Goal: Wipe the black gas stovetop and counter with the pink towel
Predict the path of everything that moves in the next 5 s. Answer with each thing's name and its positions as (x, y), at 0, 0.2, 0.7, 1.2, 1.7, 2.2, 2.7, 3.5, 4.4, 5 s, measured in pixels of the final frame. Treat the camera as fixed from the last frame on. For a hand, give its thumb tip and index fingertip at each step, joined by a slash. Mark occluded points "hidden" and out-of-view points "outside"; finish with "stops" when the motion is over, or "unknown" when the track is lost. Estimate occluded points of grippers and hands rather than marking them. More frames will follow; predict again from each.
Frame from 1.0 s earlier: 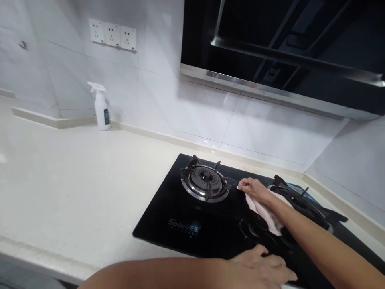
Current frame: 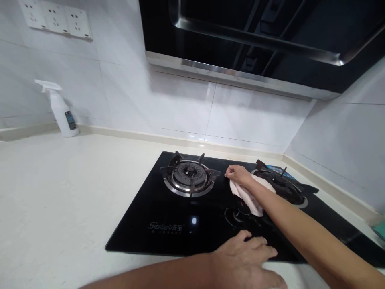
pink towel: (250, 194) (251, 193) (250, 195) (251, 195) (246, 190) (235, 174) (241, 172) (242, 171) (248, 170) (248, 169)
right hand: (224, 175)/(227, 176) (225, 176)/(227, 177) (224, 179)/(224, 179) (225, 179)/(225, 180) (229, 164)/(233, 166) (232, 161)/(234, 161) (224, 176)/(224, 178) (226, 178)/(224, 180) (227, 173)/(229, 177) (224, 179)/(229, 180)

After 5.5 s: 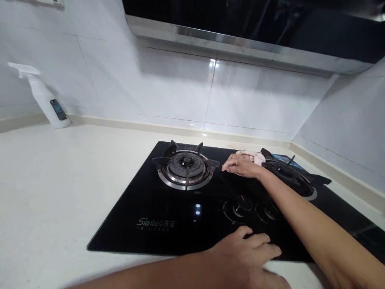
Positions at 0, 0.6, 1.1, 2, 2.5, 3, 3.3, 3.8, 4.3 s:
pink towel: (250, 160) (249, 160) (247, 160) (231, 158) (219, 151) (240, 165) (240, 173) (244, 184) (242, 182)
left hand: outside/(286, 286) outside/(287, 286) outside/(287, 287) outside/(286, 280) (274, 273)/(275, 258) outside/(283, 280) outside/(284, 287) outside outside
right hand: (227, 170)/(223, 171) (229, 168)/(224, 172) (229, 167)/(221, 161) (220, 168)/(218, 162) (210, 156)/(213, 150) (224, 158)/(231, 158) (225, 170)/(230, 167) (235, 183)/(238, 171) (233, 180)/(240, 167)

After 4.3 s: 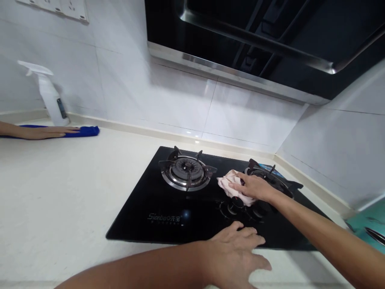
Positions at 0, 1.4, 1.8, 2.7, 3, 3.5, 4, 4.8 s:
pink towel: (236, 186) (208, 213) (206, 214) (198, 216) (228, 245) outside (365, 270) (264, 200)
right hand: (229, 184)/(234, 173) (206, 218)/(209, 213) (203, 214)/(206, 206) (196, 212)/(202, 203) (228, 241)/(228, 234) outside/(324, 285) (372, 249)/(374, 261) (254, 188)/(249, 186)

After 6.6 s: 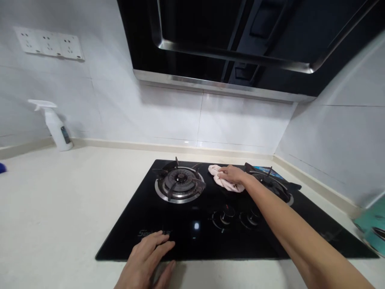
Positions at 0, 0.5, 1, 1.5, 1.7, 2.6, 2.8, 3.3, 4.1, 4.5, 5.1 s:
pink towel: (226, 178) (230, 200) (230, 200) (239, 189) (257, 199) hidden hidden (329, 252) (160, 276) (134, 270) (180, 241)
left hand: (173, 267)/(175, 245) (173, 260)/(174, 243) (173, 260)/(174, 243) (172, 259)/(174, 242) (173, 259)/(174, 242) (175, 263)/(174, 240) (175, 261)/(174, 240) (175, 261)/(174, 241) (151, 273)/(160, 244) (130, 284)/(115, 236) (185, 253)/(186, 224)
right hand: (218, 175)/(218, 172) (240, 210)/(225, 193) (245, 224)/(227, 196) (243, 198)/(234, 189) (256, 200)/(251, 198) unknown

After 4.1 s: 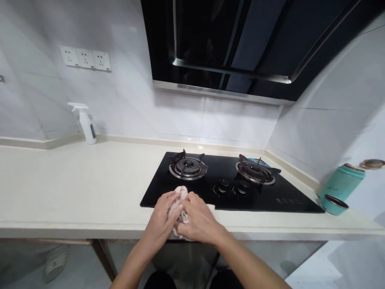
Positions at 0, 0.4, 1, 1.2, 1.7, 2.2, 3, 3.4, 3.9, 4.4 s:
pink towel: (182, 210) (168, 204) (192, 198) (199, 195) (202, 193) (202, 192) (208, 196) (189, 207) (111, 208) (185, 217)
left hand: (178, 206)/(180, 195) (168, 209)/(155, 186) (195, 203)/(195, 189) (208, 196)/(202, 183) (212, 191)/(205, 181) (211, 190)/(206, 178) (217, 200)/(216, 193) (191, 215)/(195, 202) (115, 203)/(110, 195) (191, 232)/(189, 214)
right hand: (178, 226)/(178, 212) (177, 192)/(169, 193) (254, 196)/(244, 192) (249, 198)/(237, 189) (245, 196)/(233, 187) (273, 202)/(264, 202) (277, 203)/(272, 201) (276, 206)/(272, 204) (277, 206)/(272, 204) (280, 202)/(274, 199)

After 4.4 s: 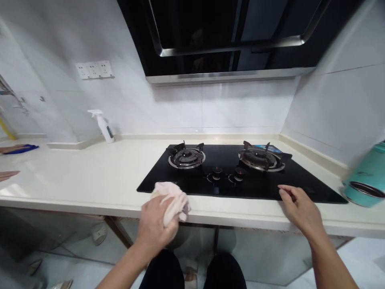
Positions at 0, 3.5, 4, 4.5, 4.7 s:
pink towel: (171, 201) (116, 199) (120, 196) (195, 272) outside
left hand: (175, 215)/(176, 199) (117, 198)/(119, 182) (128, 203)/(124, 193) (194, 238)/(204, 232) (240, 257)/(251, 262)

